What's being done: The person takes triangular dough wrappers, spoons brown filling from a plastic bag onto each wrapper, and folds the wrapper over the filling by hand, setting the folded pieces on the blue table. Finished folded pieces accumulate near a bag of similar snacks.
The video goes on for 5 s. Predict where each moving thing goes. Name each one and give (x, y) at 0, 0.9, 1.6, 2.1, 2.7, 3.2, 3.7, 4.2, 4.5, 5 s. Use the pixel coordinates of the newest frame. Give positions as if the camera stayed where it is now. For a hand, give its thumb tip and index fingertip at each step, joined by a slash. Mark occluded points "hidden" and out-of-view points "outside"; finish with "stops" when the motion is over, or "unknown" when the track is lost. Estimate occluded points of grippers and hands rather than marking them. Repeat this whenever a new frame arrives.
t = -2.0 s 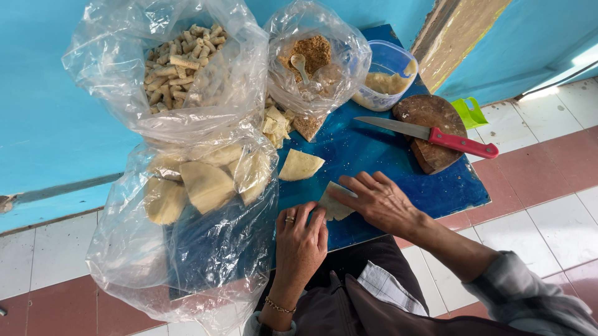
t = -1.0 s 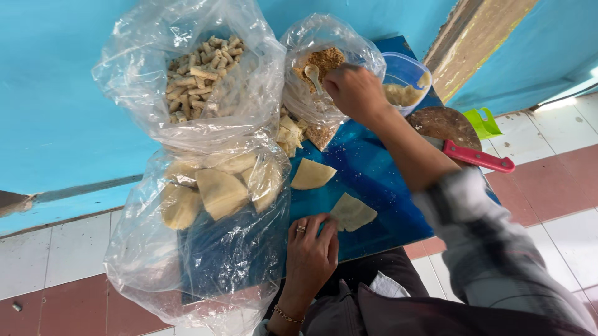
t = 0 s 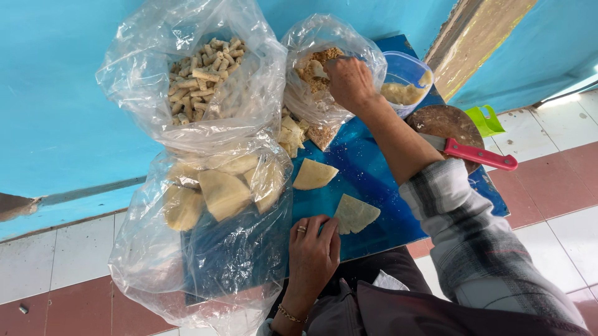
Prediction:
small white plastic spoon: (321, 71) (363, 205) (358, 206) (357, 209) (360, 206) (343, 97) (324, 74) stops
left hand: (336, 232)/(335, 220) (345, 226)/(329, 195) (348, 222)/(346, 202) (335, 226)/(331, 215) (329, 225)/(326, 218) (333, 225)/(322, 222) (334, 227)/(322, 224) (332, 218)/(326, 220) (347, 220)/(338, 211) (341, 231)/(341, 218)
right hand: (336, 75)/(327, 73) (391, 210)/(380, 200) (377, 210)/(372, 200) (382, 214)/(373, 203) (383, 208)/(378, 200) (369, 105)/(364, 105) (374, 203)/(380, 197) (366, 214)/(369, 207) (356, 223)/(361, 211) (355, 236)/(352, 216)

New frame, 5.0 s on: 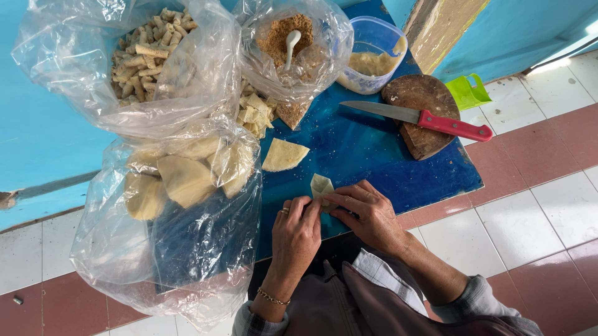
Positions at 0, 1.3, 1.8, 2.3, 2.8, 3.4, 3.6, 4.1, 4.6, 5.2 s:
thin triangular dough wrapper: (322, 190) (321, 185) (321, 183) (318, 183) (318, 181) (318, 184) (319, 183) (316, 183) (318, 180) (316, 175)
left hand: (318, 211)/(318, 198) (321, 207)/(320, 197) (318, 190)/(314, 189) (316, 192)/(314, 189) (321, 193)/(318, 186) (312, 192)/(315, 188) (318, 193)/(315, 188) (315, 190)/(316, 187) (314, 184)/(314, 180) (312, 177)/(309, 177)
right hand: (332, 215)/(328, 195) (331, 201)/(324, 193) (326, 193)/(326, 188) (323, 193)/(325, 187) (321, 187)/(326, 182) (323, 195)/(321, 183) (325, 190)/(326, 184) (325, 194)/(320, 180) (329, 194)/(319, 177) (320, 186)/(315, 169)

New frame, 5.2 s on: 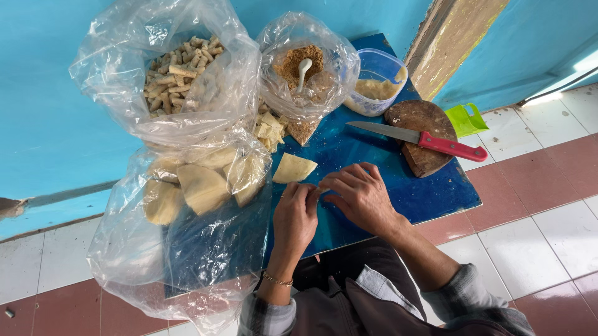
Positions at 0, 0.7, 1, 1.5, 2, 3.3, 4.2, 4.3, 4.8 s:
thin triangular dough wrapper: (321, 189) (232, 118) (177, 74) stops
thin triangular dough wrapper: (293, 169) (293, 169) (293, 169) (293, 169) (290, 168) (325, 165) (335, 206) stops
left hand: (318, 192)/(315, 191) (282, 218)/(273, 200) (287, 215)/(287, 203) (292, 206)/(294, 197) (302, 198)/(295, 172) (299, 197)/(293, 178) (313, 225)/(315, 214) stops
right hand: (325, 200)/(321, 183) (295, 185)/(287, 172) (225, 83)/(215, 69) (299, 172)/(298, 168) (296, 166)/(293, 162) (338, 172)/(333, 165) (374, 101)/(365, 86) (361, 80)/(350, 70) (387, 95)/(369, 89)

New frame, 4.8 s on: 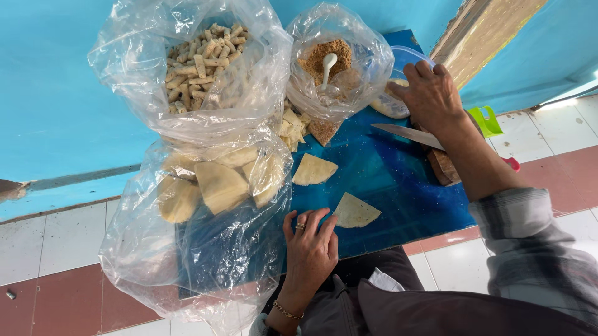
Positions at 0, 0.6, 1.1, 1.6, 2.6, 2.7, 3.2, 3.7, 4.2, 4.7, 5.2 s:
right hand: (410, 96)/(391, 89) (404, 90)/(390, 89) (417, 84)/(394, 83) (416, 88)/(402, 87) (365, 203)/(345, 196) (368, 199)/(347, 191) (386, 195)/(362, 194) (410, 116)/(407, 86) (387, 195)/(370, 179) (363, 215)/(347, 201) (383, 150)/(367, 142)

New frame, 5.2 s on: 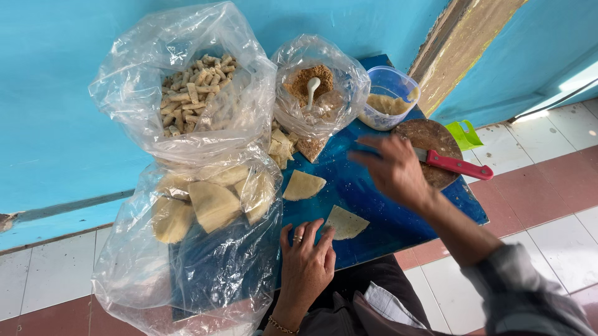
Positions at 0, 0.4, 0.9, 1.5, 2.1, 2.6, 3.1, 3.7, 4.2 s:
small white plastic spoon: (311, 90) (313, 88) (314, 87) (316, 86) (324, 94) (362, 193) (357, 225) (359, 226) (306, 94)
left hand: (329, 246)/(330, 230) (331, 247)/(332, 231) (330, 248)/(331, 233) (326, 246)/(329, 233) (325, 244)/(327, 231) (322, 234)/(324, 221) (334, 233)/(328, 215) (330, 231)/(329, 225) (319, 234)/(313, 230)
right hand: (368, 163)/(352, 157) (316, 91)/(312, 89) (310, 92)/(305, 90) (316, 79)/(316, 91) (334, 86)/(327, 88) (378, 180)/(370, 182) (361, 229)/(357, 221) (366, 231)/(364, 222) (339, 89)/(312, 64)

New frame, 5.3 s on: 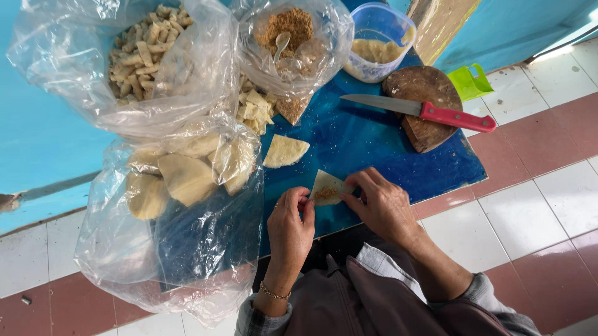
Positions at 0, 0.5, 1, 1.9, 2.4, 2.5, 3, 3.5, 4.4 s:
left hand: (311, 200)/(305, 193) (318, 197)/(313, 189) (317, 204)/(308, 186) (321, 207)/(318, 196) (318, 189)/(313, 188) (319, 188)/(317, 187) (319, 187)/(312, 185) (320, 195)/(318, 191) (320, 191)/(318, 186)
right hand: (344, 196)/(352, 187) (340, 192)/(351, 181) (336, 201)/(336, 189) (334, 212)/(327, 192) (325, 190)/(328, 185) (323, 189)/(329, 182) (328, 189)/(328, 185) (326, 191)/(325, 186) (326, 187)/(325, 180)

